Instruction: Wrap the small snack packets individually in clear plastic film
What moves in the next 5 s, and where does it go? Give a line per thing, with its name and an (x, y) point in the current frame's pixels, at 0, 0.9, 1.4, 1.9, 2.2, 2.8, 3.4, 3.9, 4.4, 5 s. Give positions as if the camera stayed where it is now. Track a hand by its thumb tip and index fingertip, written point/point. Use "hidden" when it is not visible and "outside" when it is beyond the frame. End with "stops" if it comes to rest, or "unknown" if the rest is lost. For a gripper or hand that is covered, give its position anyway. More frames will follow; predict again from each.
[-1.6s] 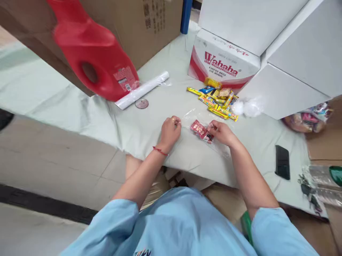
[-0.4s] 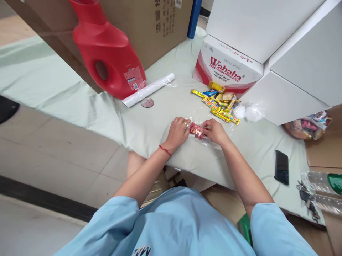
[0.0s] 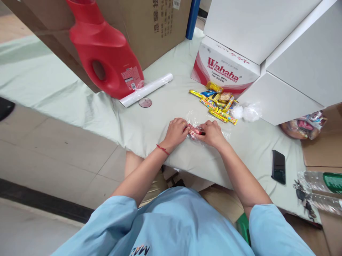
red snack packet: (196, 132) (205, 134) (203, 136) (202, 138) (203, 140) (204, 139) (206, 139) (207, 141) (206, 142) (200, 137)
clear plastic film sheet: (198, 131) (205, 134) (203, 136) (204, 138) (205, 138) (205, 136) (204, 135) (205, 135) (199, 134) (195, 133)
left hand: (188, 128)/(189, 127) (185, 123)/(185, 126) (184, 123)/(184, 126) (183, 133)/(187, 135) (193, 138)/(202, 134) (193, 138)/(199, 136) (200, 142)/(207, 138) (201, 143)/(208, 137) (199, 142)/(205, 139) (178, 124)/(181, 120)
right hand: (194, 135)/(199, 131) (208, 130)/(208, 131) (205, 134)/(203, 131) (212, 131)/(209, 130) (213, 150)/(214, 132) (218, 138)/(218, 139) (217, 130)/(217, 132) (208, 126)/(209, 125) (207, 137)/(201, 136) (200, 144)/(197, 140)

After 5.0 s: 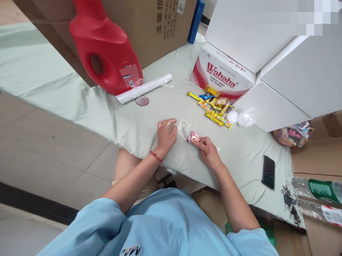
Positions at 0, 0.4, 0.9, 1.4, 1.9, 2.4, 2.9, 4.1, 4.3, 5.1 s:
red snack packet: (194, 139) (195, 139) (199, 141) (200, 141) (197, 138) (188, 137) (205, 140) (259, 132) (257, 127) (259, 128)
clear plastic film sheet: (190, 134) (193, 134) (200, 140) (202, 143) (199, 139) (188, 137) (205, 140) (259, 132) (257, 127) (259, 128)
left hand: (174, 125)/(177, 121) (194, 133)/(185, 129) (198, 144)/(202, 136) (197, 153)/(205, 143) (197, 153)/(203, 144) (183, 147)/(189, 145) (181, 146)/(185, 145) (154, 144)/(157, 140) stops
right hand: (194, 146)/(191, 142) (197, 145)/(190, 141) (197, 148)/(191, 147) (211, 152)/(215, 148) (205, 134)/(205, 136) (186, 132)/(190, 131) (204, 144)/(202, 136) (262, 133)/(266, 133) (261, 128)/(262, 127) (250, 120)/(250, 121)

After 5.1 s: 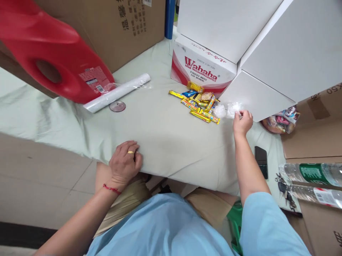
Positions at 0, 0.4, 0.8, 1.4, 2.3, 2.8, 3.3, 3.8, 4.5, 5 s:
clear plastic film sheet: (234, 110) (199, 137) (187, 141) (192, 139) (190, 146) (195, 140) (191, 141) (189, 144) (185, 158) (186, 160)
left hand: (137, 153)/(140, 149) (175, 144)/(176, 146) (184, 144)/(180, 147) (183, 144)/(180, 147) (188, 148)/(187, 150) (189, 152)/(185, 142) (181, 143)/(180, 144) (181, 143)/(181, 144) (185, 156)/(182, 156) (182, 158)/(184, 158)
right hand: (237, 113)/(237, 113) (207, 138)/(207, 139) (195, 145)/(196, 139) (202, 141)/(203, 140) (193, 144)/(194, 145) (204, 141)/(205, 145) (204, 141)/(208, 141) (196, 151)/(196, 151) (177, 176)/(173, 172) (194, 157)/(197, 155)

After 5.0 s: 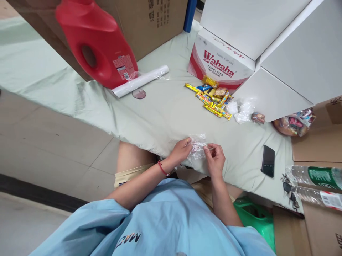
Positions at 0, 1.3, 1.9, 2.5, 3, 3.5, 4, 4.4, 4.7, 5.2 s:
clear plastic film sheet: (197, 149) (193, 148) (196, 142) (196, 147) (185, 149) (191, 148) (190, 142) (194, 143) (197, 142) (200, 137)
left hand: (194, 146)/(195, 147) (182, 135)/(181, 140) (173, 127)/(175, 135) (175, 132)/(175, 130) (174, 139)/(178, 137) (182, 133)/(183, 137) (167, 128)/(168, 125) (186, 133)/(195, 128) (187, 120)/(186, 125) (189, 121)/(183, 132)
right hand: (206, 147)/(207, 146) (212, 148)/(212, 151) (227, 147)/(228, 150) (230, 145)/(232, 146) (189, 138)/(185, 139) (192, 148)/(186, 148) (212, 161)/(209, 160) (212, 158)/(207, 157) (217, 162)/(212, 161) (217, 140)/(221, 133)

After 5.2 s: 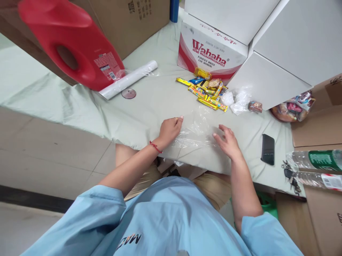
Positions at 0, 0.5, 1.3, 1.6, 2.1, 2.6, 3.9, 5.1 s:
left hand: (183, 116)/(178, 129) (167, 106)/(168, 114) (180, 130)/(182, 118) (178, 126)/(182, 115) (177, 125)/(182, 116) (176, 123)/(180, 113) (177, 134)/(184, 121) (187, 122)/(189, 112)
right hand: (214, 133)/(217, 126) (212, 123)/(212, 127) (208, 133)/(208, 125) (214, 158)/(209, 156) (182, 149)/(177, 141) (167, 180)/(161, 169) (193, 161)/(184, 158) (166, 155)/(161, 147)

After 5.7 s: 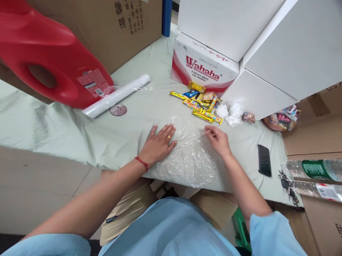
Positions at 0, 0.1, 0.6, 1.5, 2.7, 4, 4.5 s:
beige snack packet: (209, 96) (209, 96) (219, 96) (189, 140) (189, 148) stops
right hand: (206, 131)/(203, 128) (211, 112)/(211, 105) (219, 95)/(220, 96) (192, 144)/(187, 134) (212, 95)/(211, 96) (225, 150)/(223, 141) (208, 182)/(206, 168)

